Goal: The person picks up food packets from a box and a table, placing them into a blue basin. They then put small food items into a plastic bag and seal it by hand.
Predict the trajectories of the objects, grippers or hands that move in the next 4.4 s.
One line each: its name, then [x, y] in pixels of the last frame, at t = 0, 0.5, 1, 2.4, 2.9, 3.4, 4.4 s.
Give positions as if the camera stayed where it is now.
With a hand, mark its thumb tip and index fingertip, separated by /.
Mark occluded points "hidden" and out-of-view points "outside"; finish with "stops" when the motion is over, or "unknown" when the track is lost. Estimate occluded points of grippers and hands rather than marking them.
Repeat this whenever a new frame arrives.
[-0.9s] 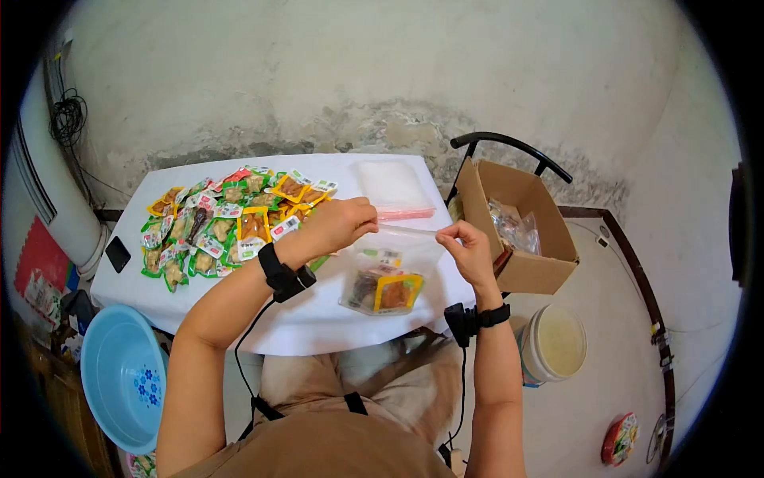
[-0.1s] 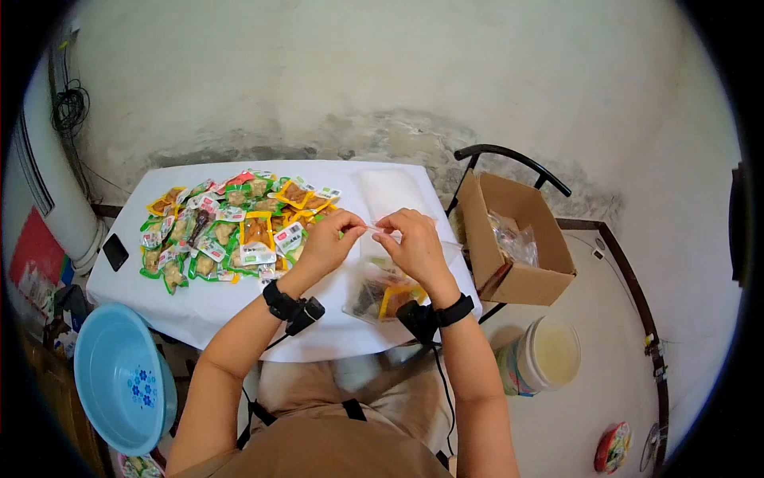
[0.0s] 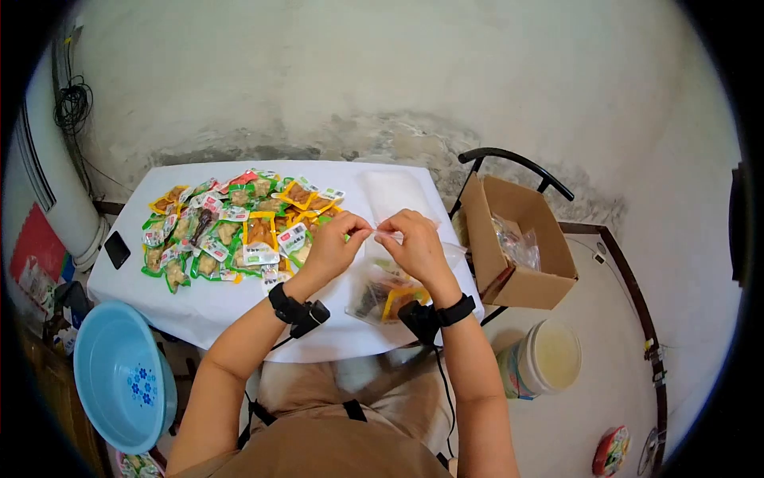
left hand: [367, 230]/[365, 229] [370, 233]/[369, 230] [371, 232]/[369, 229] [371, 234]/[372, 233] [370, 231]/[372, 230] [372, 229]/[372, 224] [378, 238]/[379, 237]
right hand: [379, 236]/[386, 228] [383, 234]/[387, 232] [382, 235]/[387, 232] [380, 236]/[385, 233] [379, 236]/[385, 233] [381, 234]/[387, 229] [415, 249]/[420, 245]

